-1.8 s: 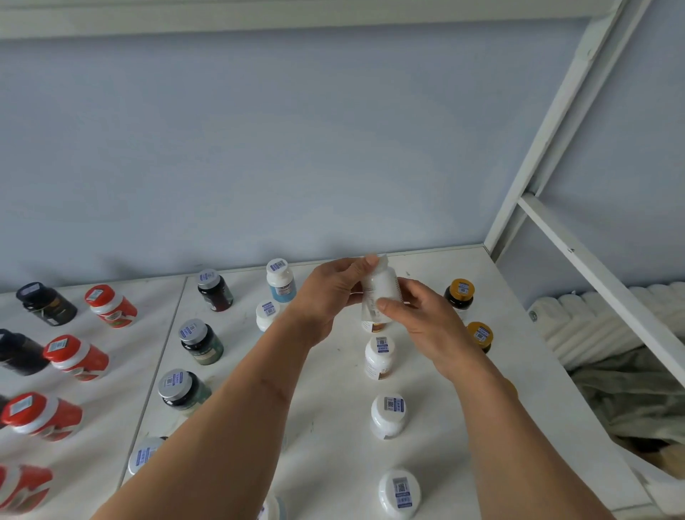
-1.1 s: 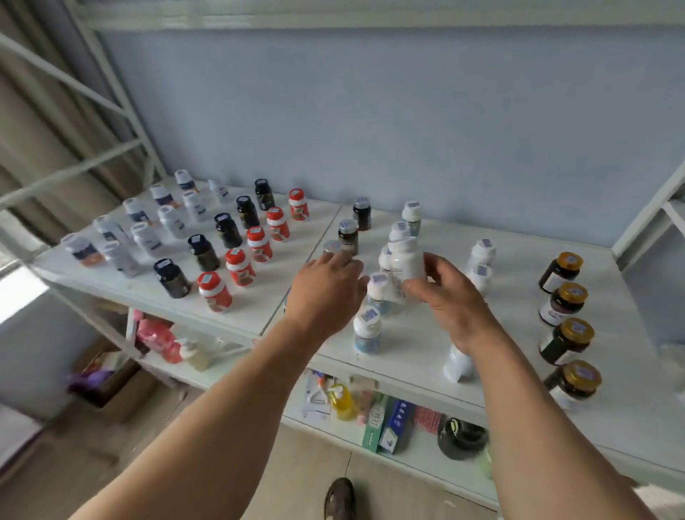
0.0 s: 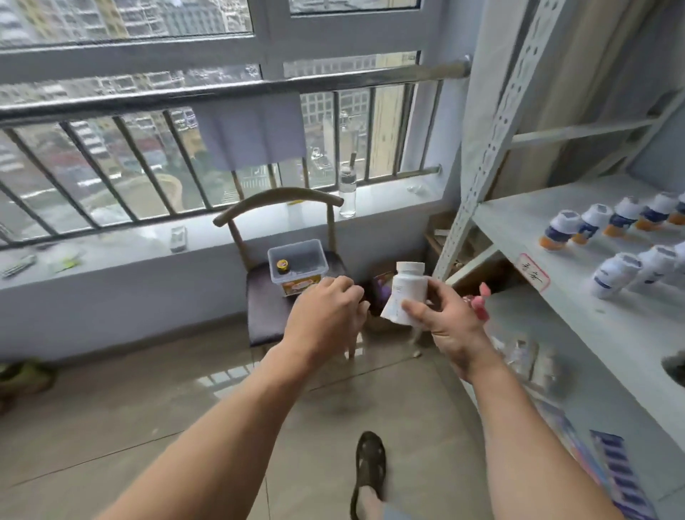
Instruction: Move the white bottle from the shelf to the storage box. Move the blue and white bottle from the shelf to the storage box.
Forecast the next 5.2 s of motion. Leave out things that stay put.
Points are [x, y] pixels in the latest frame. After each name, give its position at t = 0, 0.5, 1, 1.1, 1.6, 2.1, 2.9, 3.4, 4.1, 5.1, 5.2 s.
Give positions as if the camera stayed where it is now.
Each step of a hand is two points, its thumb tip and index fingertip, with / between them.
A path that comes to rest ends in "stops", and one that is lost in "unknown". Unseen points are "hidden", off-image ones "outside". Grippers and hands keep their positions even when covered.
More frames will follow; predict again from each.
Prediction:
white bottle with peeling label: [408, 292] [314, 221] [300, 254] [300, 259] [296, 268] [296, 268] hidden hidden hidden hidden hidden
left hand: [362, 301]/[349, 310] [286, 233]/[283, 241] [280, 250]/[278, 257] [279, 253]/[278, 259] [285, 253]/[280, 257] [374, 269]/[370, 270] outside outside outside unknown
right hand: [400, 302]/[411, 281] [306, 227]/[312, 208] [294, 253]/[300, 245] [295, 259]/[301, 249] [298, 250]/[304, 248] [393, 281]/[397, 283] outside outside outside outside outside

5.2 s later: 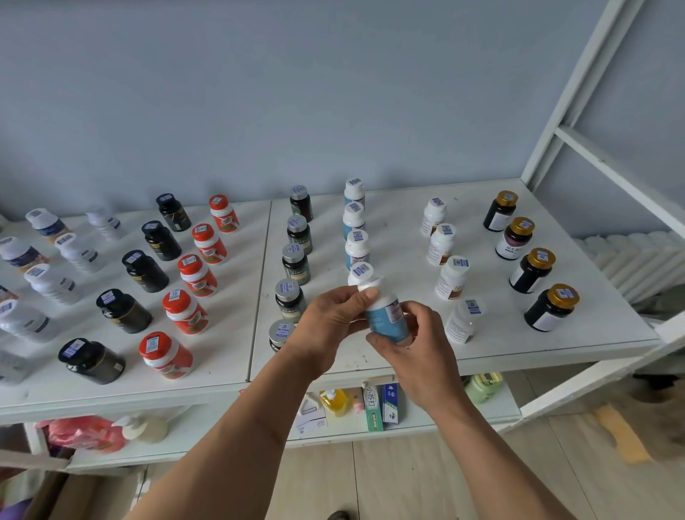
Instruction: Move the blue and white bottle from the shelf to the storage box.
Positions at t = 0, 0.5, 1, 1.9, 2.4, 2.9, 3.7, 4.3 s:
blue and white bottle: [385, 311] [378, 311] [364, 325] stops
blue and white bottle: [361, 274] [361, 274] [361, 274] [368, 262] [373, 250] [370, 254] [361, 283] [361, 284]
left hand: [375, 292]/[382, 295] [371, 285]/[366, 281] [354, 289]/[347, 282] [368, 233]/[367, 243] [364, 229]/[371, 240] [366, 229]/[373, 241] [348, 245]/[341, 253] [347, 217]/[347, 233]
right hand: [369, 333]/[397, 305] [361, 330]/[376, 296] [349, 338]/[367, 306] [364, 261]/[371, 254] [360, 264]/[380, 248] [367, 252]/[369, 244] [348, 294]/[362, 265] [349, 249]/[355, 240]

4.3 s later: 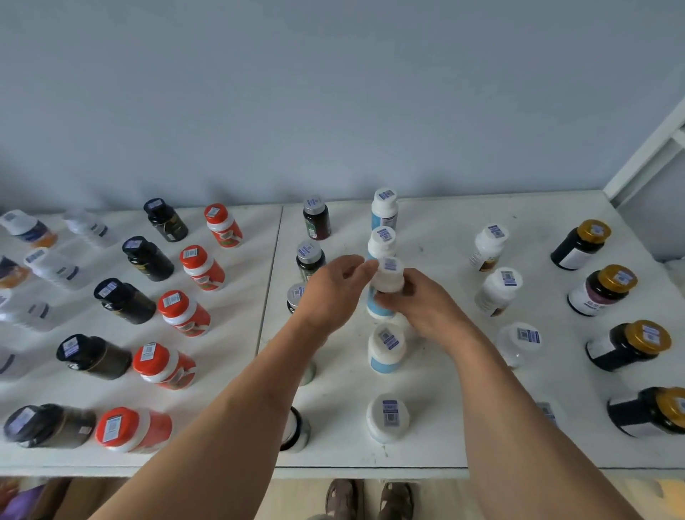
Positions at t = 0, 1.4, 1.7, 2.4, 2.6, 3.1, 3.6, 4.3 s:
blue and white bottle: [384, 287] [385, 260] [389, 270] [381, 290] stops
blue and white bottle: [382, 242] [382, 242] [382, 242] [382, 242] [380, 248] [389, 229] [390, 217] [400, 213]
left hand: [373, 259]/[371, 277] [384, 244]/[391, 247] [388, 240]/[393, 242] [363, 232]/[359, 231] [359, 223]/[357, 223] [392, 196]/[393, 205] [388, 185]/[393, 201] [395, 193]/[400, 200]
right hand: [373, 296]/[382, 279] [374, 284]/[389, 262] [375, 286]/[387, 253] [388, 249]/[401, 232] [375, 261]/[375, 238] [383, 226]/[384, 216] [375, 233]/[402, 221] [388, 230]/[412, 216]

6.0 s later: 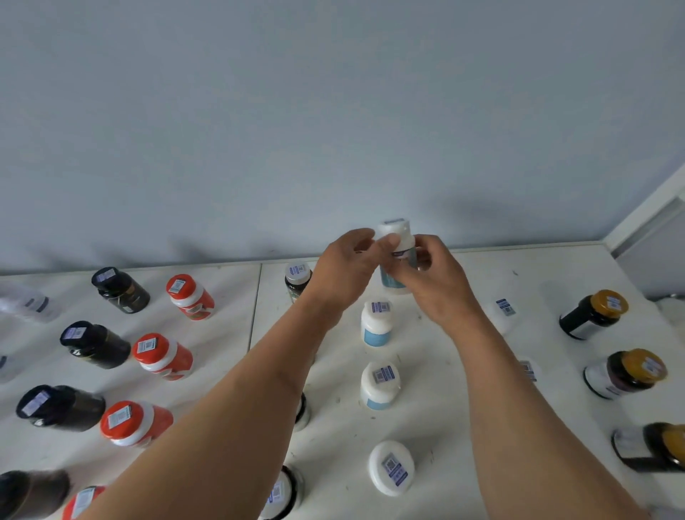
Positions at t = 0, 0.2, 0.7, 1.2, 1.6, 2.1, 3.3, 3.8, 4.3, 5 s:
blue and white bottle: [396, 253] [397, 265] [402, 273] [393, 272] [390, 267] [376, 271] [371, 277] stops
left hand: [392, 234]/[386, 249] [401, 236]/[400, 246] [403, 245]/[402, 256] [388, 246]/[394, 248] [388, 241]/[395, 242] [358, 249]/[348, 230] outside outside outside outside
right hand: [382, 258]/[400, 245] [395, 275]/[399, 259] [380, 296]/[410, 273] [385, 288]/[402, 267] [380, 278]/[394, 249] [370, 291]/[376, 264] outside outside outside outside

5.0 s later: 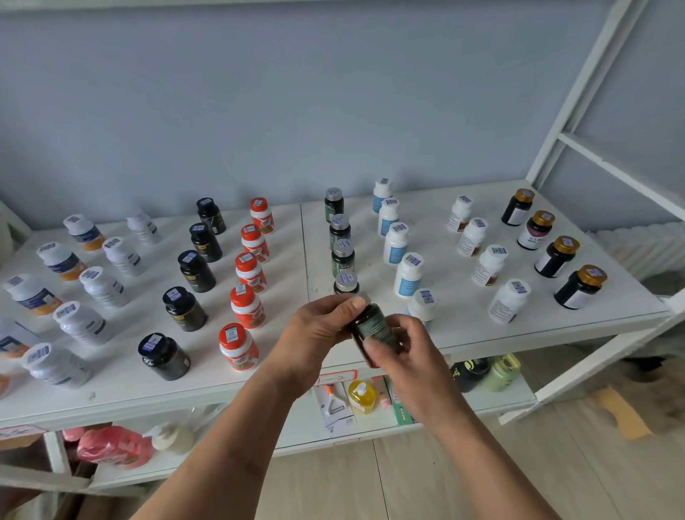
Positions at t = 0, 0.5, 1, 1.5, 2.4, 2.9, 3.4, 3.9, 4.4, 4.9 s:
dark green bottle with silver cap: [372, 330] [360, 327] [352, 330] stops
dark green bottle with silver cap: [346, 284] [346, 284] [346, 284] [346, 290] [352, 252] [341, 259] [344, 281] [347, 293] stops
dark green bottle with silver cap: [342, 256] [342, 256] [342, 256] [342, 256] [342, 256] [342, 256] [342, 256] [342, 256] [344, 239] [349, 232]
left hand: [362, 302]/[370, 305] [350, 293]/[347, 301] [337, 297]/[329, 287] [332, 260]/[329, 268] [340, 231]/[346, 238] [335, 234]/[342, 237] [332, 244]/[327, 254] [324, 241]/[328, 247] [339, 217]/[333, 219] [351, 208]/[351, 217]
right hand: [362, 337]/[377, 326] [349, 348]/[361, 314] [338, 336]/[358, 307] [336, 301]/[341, 288] [335, 263]/[355, 248] [334, 260]/[340, 249] [331, 292]/[344, 272] [338, 253]/[353, 244] [331, 244]/[342, 234] [334, 236]/[352, 230]

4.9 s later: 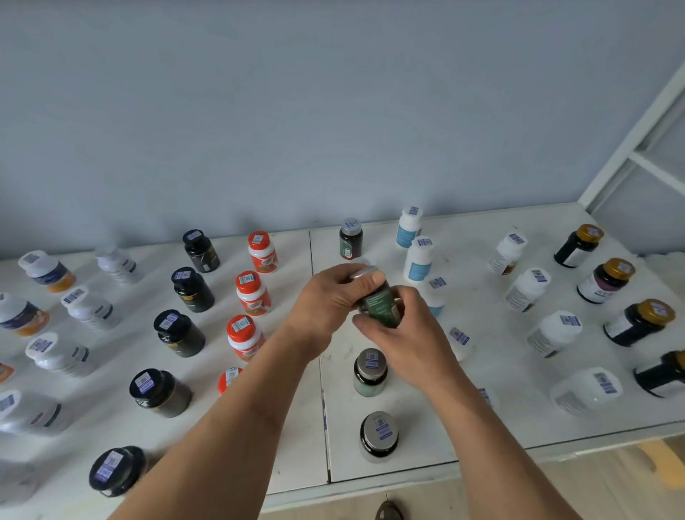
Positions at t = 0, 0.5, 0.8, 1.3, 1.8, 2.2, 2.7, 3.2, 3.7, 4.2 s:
dark green bottle with silver cap: [377, 299] [378, 297] [377, 294] [366, 311] [367, 318] stops
dark green bottle with silver cap: [360, 275] [360, 275] [360, 275] [360, 275] [360, 275] [359, 279] [365, 259] [374, 253] [375, 253] [364, 259]
left hand: [383, 276]/[381, 280] [379, 269]/[374, 265] [375, 267]/[368, 263] [365, 264]/[360, 260] [358, 271]/[353, 265] [342, 249]/[342, 251] [368, 229]/[370, 234] [371, 222]/[376, 235] [363, 228]/[371, 237] [362, 225]/[367, 231]
right hand: [358, 311]/[380, 298] [367, 307]/[383, 293] [367, 301]/[376, 288] [356, 324]/[368, 300] [354, 330]/[369, 298] [347, 294]/[350, 285] [353, 258]/[363, 253] [358, 265]/[376, 254] [357, 260]/[373, 251] [356, 262]/[364, 241]

